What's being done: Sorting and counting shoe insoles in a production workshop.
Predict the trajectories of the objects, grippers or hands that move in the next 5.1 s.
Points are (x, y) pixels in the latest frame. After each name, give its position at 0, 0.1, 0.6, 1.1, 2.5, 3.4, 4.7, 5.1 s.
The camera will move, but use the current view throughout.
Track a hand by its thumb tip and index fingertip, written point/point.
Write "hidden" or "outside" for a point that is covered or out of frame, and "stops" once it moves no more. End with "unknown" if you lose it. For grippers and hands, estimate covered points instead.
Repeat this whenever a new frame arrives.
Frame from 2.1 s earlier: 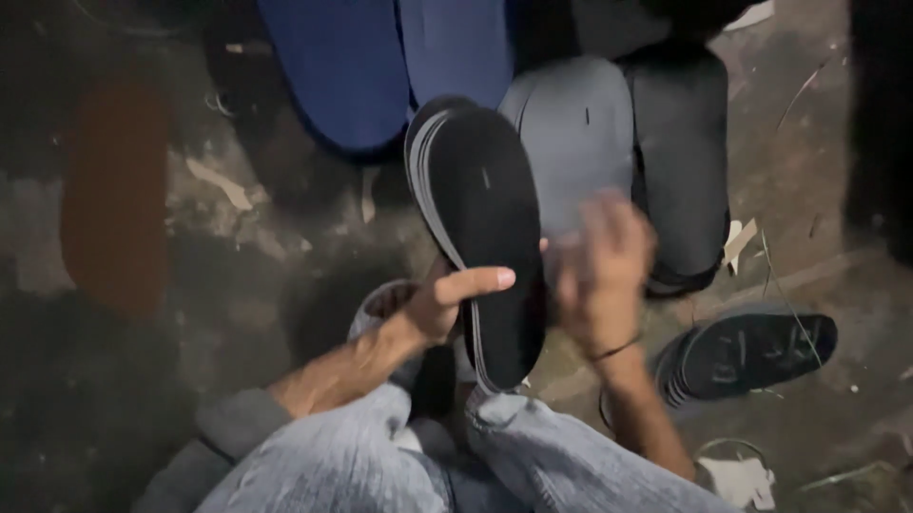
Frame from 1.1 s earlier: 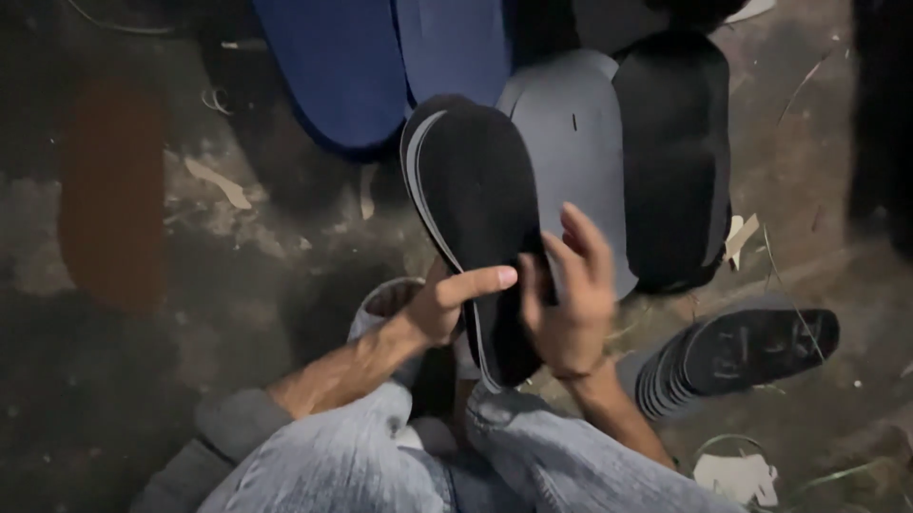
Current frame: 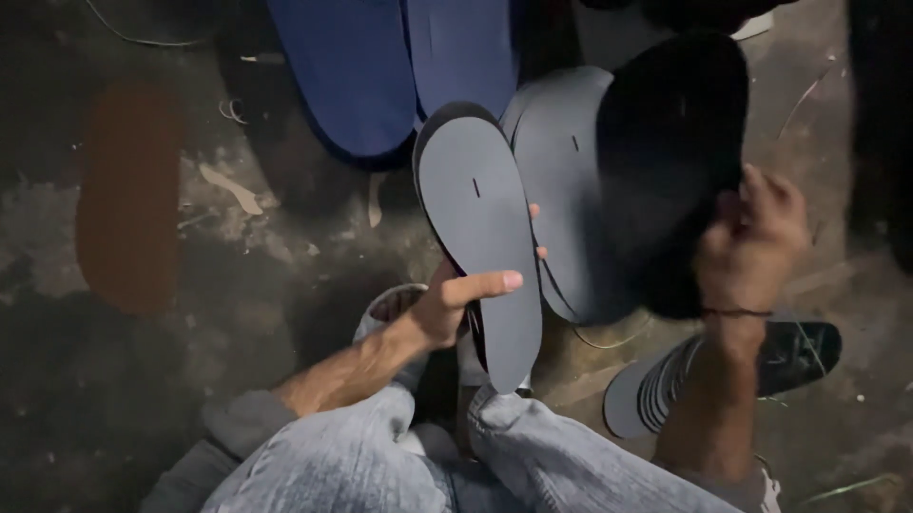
thin stack of black and grey insoles: (485, 239) (491, 240) (482, 234) (510, 202) hidden hidden hidden hidden
thick stack of black and grey insoles: (763, 363) (763, 363) (763, 363) (763, 363) (735, 372) (715, 276) (486, 222) (501, 250)
left hand: (509, 279)/(535, 224) (513, 277)/(536, 215) (507, 268)/(522, 248) (499, 263)/(513, 234) (490, 245)/(498, 214) (531, 282)/(518, 242) (490, 283)/(539, 236) (505, 297)/(526, 260)
right hand: (716, 202)/(731, 174) (649, 228)/(669, 190) (530, 269)/(544, 228) (608, 251)/(614, 220) (810, 401)/(803, 392) (804, 363)/(811, 296) (538, 386)/(558, 338) (649, 249)/(656, 229)

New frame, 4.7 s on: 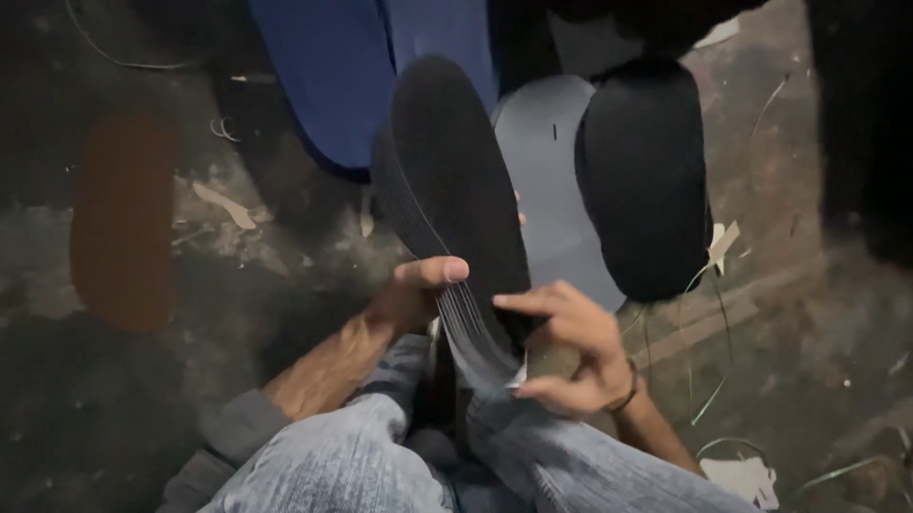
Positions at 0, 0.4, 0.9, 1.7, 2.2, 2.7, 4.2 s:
thick stack of black and grey insoles: (456, 221) (474, 248) (451, 246) (461, 243) (471, 243) (478, 240) (457, 248)
left hand: (464, 277)/(509, 233) (481, 292)/(501, 258) (463, 270)/(484, 264) (463, 296)/(498, 255) (466, 283)/(488, 283) (476, 278)/(497, 255) (480, 282)/(502, 248)
right hand: (516, 370)/(532, 326) (609, 238)/(613, 219) (659, 203)/(666, 188) (560, 235)/(570, 214) (665, 206)/(715, 166) (563, 233)/(587, 202) (582, 232)/(595, 204)

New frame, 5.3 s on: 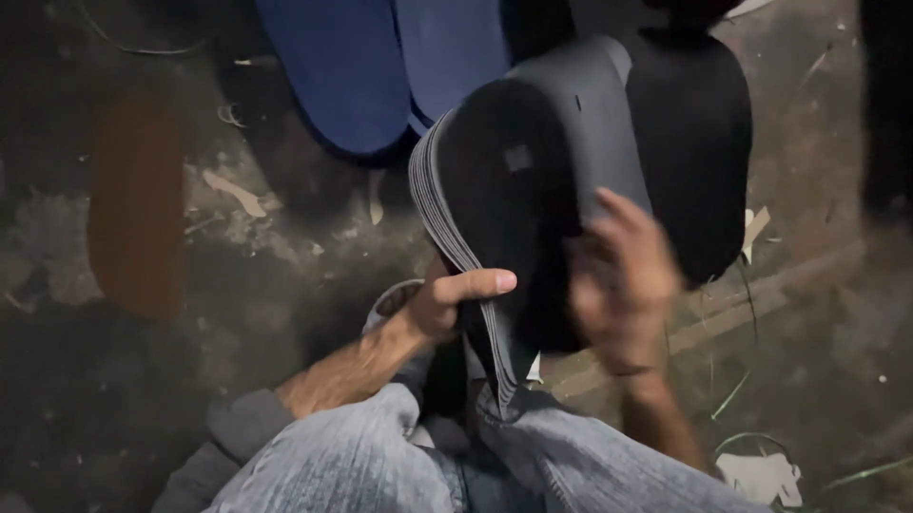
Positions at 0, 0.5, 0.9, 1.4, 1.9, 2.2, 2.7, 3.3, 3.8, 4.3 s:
thick stack of black and grey insoles: (478, 242) (484, 240) (476, 238) (480, 237) (486, 240) (490, 241) (484, 245) (497, 237) (492, 245) (481, 239)
left hand: (498, 279)/(520, 254) (501, 279)/(520, 259) (498, 277)/(519, 248) (487, 279)/(509, 266) (507, 270)/(530, 235) (498, 276)/(522, 255) (511, 277)/(531, 233) (517, 273)/(531, 239) (513, 283)/(528, 231) (512, 272)/(528, 227)
right hand: (591, 251)/(605, 212) (594, 234)/(598, 207) (620, 226)/(622, 205) (616, 217)/(619, 198) (730, 190)/(746, 161) (579, 239)/(587, 216) (700, 214)/(711, 183) (569, 254)/(573, 228) (547, 260)/(560, 232) (654, 224)/(663, 194)

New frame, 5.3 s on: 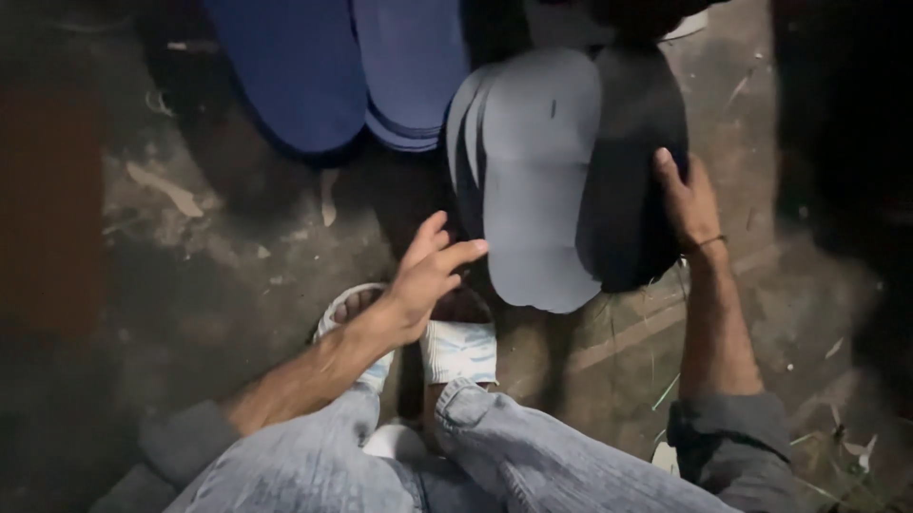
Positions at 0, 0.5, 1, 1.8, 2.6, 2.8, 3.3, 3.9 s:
pile of grey insoles: (531, 182) (531, 182) (527, 187) (390, 188) (331, 255) (310, 281) (341, 284) (335, 271)
left hand: (478, 245)/(440, 215) (500, 235)/(449, 222) (539, 215)/(525, 222) (373, 293)/(373, 233) (291, 308)/(244, 261) (265, 319)/(234, 272) (301, 319)/(270, 273) (293, 318)/(233, 260)
right hand: (662, 155)/(673, 149) (642, 159)/(671, 154) (617, 163)/(673, 150) (452, 326)/(458, 237) (418, 251)/(394, 221) (410, 268)/(359, 230) (428, 263)/(392, 227) (419, 278)/(410, 223)

